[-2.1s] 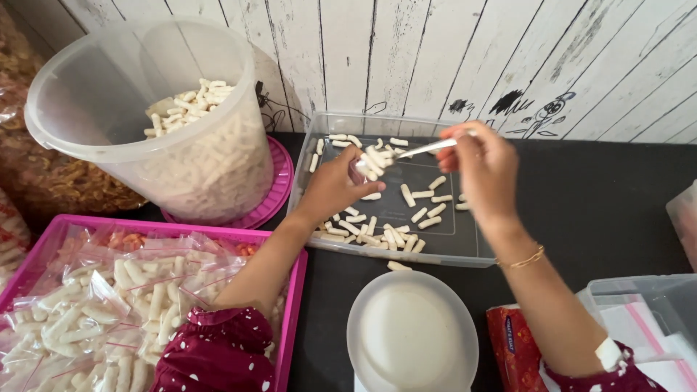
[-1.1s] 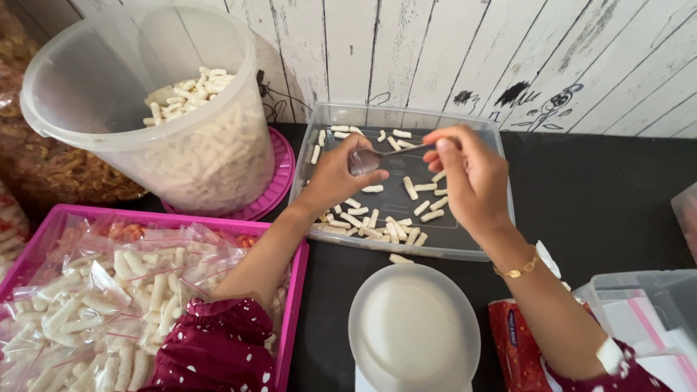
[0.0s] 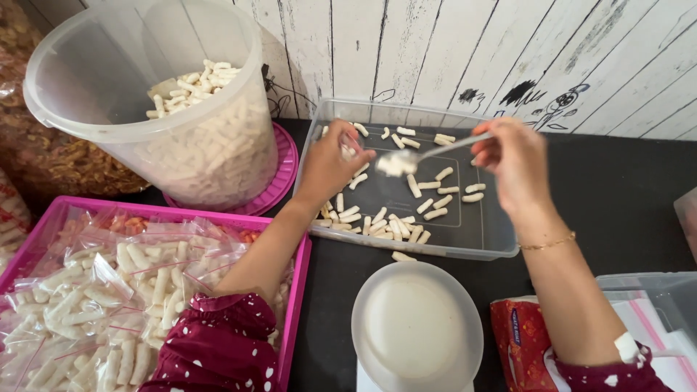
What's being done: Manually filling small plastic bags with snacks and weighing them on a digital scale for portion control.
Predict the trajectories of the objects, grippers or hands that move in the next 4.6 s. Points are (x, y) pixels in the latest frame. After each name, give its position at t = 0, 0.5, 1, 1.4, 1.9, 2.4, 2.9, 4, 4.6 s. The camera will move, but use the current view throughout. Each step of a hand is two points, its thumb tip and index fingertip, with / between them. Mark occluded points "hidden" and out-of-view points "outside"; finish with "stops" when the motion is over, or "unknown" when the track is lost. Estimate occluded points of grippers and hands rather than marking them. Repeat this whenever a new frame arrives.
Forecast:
metal spoon: (436, 151) (428, 127) (408, 138) (412, 138) (446, 128) (405, 207) stops
small clear zip bag: (348, 148) (361, 152) (361, 155) (359, 157) (364, 158) (365, 156) (379, 176) (373, 202) (416, 317)
left hand: (378, 158)/(356, 139) (391, 168)/(373, 149) (389, 163)/(370, 138) (395, 166)/(382, 144) (391, 178)/(377, 160) (389, 174)/(374, 144) (400, 198)/(399, 158) (386, 188)/(409, 141) (405, 164)/(417, 145)
right hand: (493, 125)/(477, 129) (491, 119)/(469, 121) (463, 136)/(443, 137) (483, 126)/(461, 130) (520, 110)/(498, 116) (443, 197)/(440, 195) (394, 186)/(393, 178) (387, 183)/(386, 169) (434, 283)/(426, 286)

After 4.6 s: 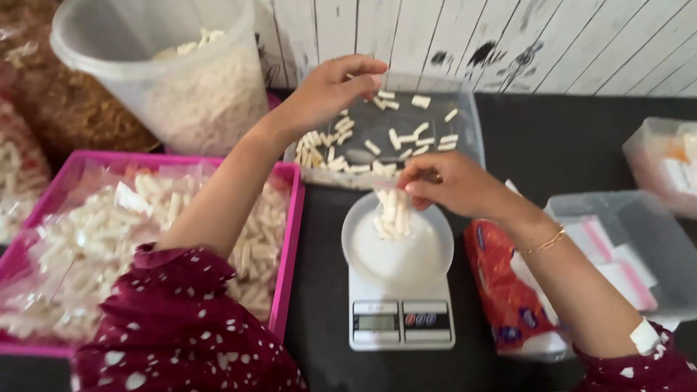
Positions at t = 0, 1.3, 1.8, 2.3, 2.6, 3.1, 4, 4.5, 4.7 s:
small clear zip bag: (393, 212) (394, 238) (380, 240) (374, 247) (367, 251) (311, 229) hidden hidden hidden
left hand: (376, 80)/(388, 72) (346, 205)/(348, 196) (362, 225)/(359, 206) (373, 234)/(372, 225) (369, 230)/(367, 227) (258, 205)/(265, 177) (242, 204)/(250, 186) (613, 219)/(589, 218) (592, 219)/(586, 212)
right hand: (406, 185)/(401, 192) (432, 204)/(432, 205) (370, 262)/(374, 214) (395, 221)/(395, 218) (386, 226)/(386, 223) (338, 196)/(334, 192) (324, 254)/(314, 204) (613, 248)/(619, 241) (585, 246)/(606, 235)

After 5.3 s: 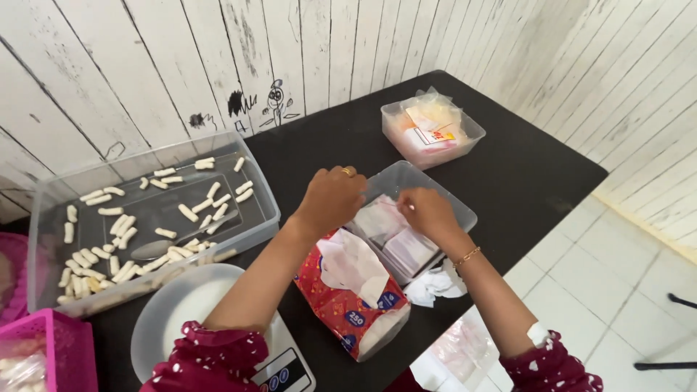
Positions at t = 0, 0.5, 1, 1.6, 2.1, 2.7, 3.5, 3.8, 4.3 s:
metal spoon: (183, 237) (183, 237) (183, 237) (183, 237) (183, 237) (183, 237) (182, 239) (164, 227) (194, 214)
small clear zip bag: (380, 215) (328, 135) (180, 163) (171, 169) (181, 176) (164, 197) (85, 196) (110, 205) (120, 207)
left hand: (360, 199)/(356, 189) (353, 154)/(344, 152) (180, 163)/(173, 160) (168, 172)/(174, 175) (179, 183)/(169, 193) (187, 203)/(158, 179) (121, 193)/(86, 194) (141, 205)/(111, 201) (146, 209)/(120, 206)
right hand: (402, 211)/(400, 210) (353, 154)/(348, 150) (183, 168)/(183, 162) (175, 178)/(177, 175) (184, 163)/(187, 163) (178, 198)/(167, 193) (214, 228)/(214, 225) (181, 211)/(182, 206) (191, 191)/(191, 197)

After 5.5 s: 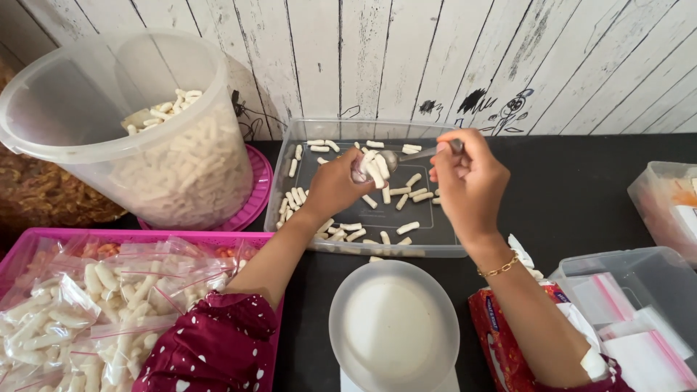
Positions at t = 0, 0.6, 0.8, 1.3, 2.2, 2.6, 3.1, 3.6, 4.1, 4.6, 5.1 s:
metal spoon: (414, 156) (409, 149) (397, 157) (403, 158) (385, 208) (438, 160) (404, 152) (405, 142) (407, 155) (451, 130) (426, 184)
small clear zip bag: (360, 171) (362, 174) (364, 172) (366, 176) (346, 158) (358, 170) (363, 170) (361, 165) (363, 171) (351, 185) (360, 195)
left hand: (380, 189)/(361, 172) (391, 188)/(373, 169) (394, 186)/(375, 168) (393, 193)/(380, 173) (372, 165)/(353, 155) (381, 188)/(363, 169) (395, 181)/(375, 164) (397, 173)/(382, 151) (394, 185)/(378, 166) (375, 171)/(379, 163) (383, 168)/(386, 157)
right hand: (444, 147)/(440, 144) (450, 138)/(441, 138) (439, 143)/(430, 146) (451, 140)/(440, 143) (414, 184)/(408, 188) (484, 136)/(477, 140) (441, 144)/(431, 142) (465, 137)/(452, 136) (456, 140)/(447, 143) (509, 124)/(501, 122) (458, 162)/(451, 163)

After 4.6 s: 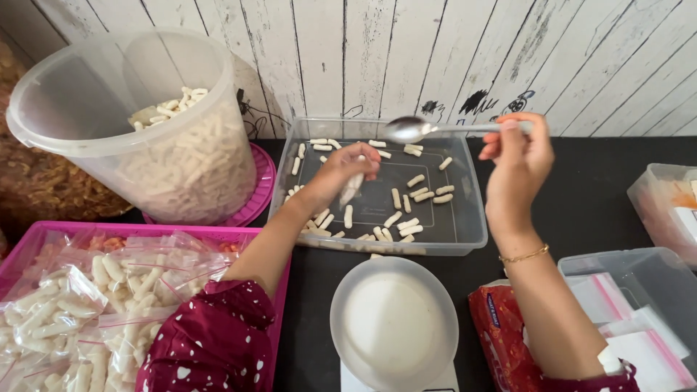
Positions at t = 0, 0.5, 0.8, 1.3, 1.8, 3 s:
metal spoon: (452, 128) (427, 182) (400, 208) (394, 231) stops
small clear zip bag: (353, 183) (362, 192) (354, 179) (389, 192) (382, 291) (388, 319)
left hand: (377, 168)/(381, 161) (385, 166)/(389, 155) (373, 163)/(373, 146) (413, 164)/(414, 150) (362, 236)/(352, 235) (336, 239)/(327, 245)
right hand: (510, 124)/(501, 122) (459, 161)/(452, 162) (437, 194)/(435, 196) (403, 171)/(402, 162) (417, 291)/(415, 282) (482, 256)/(472, 264)

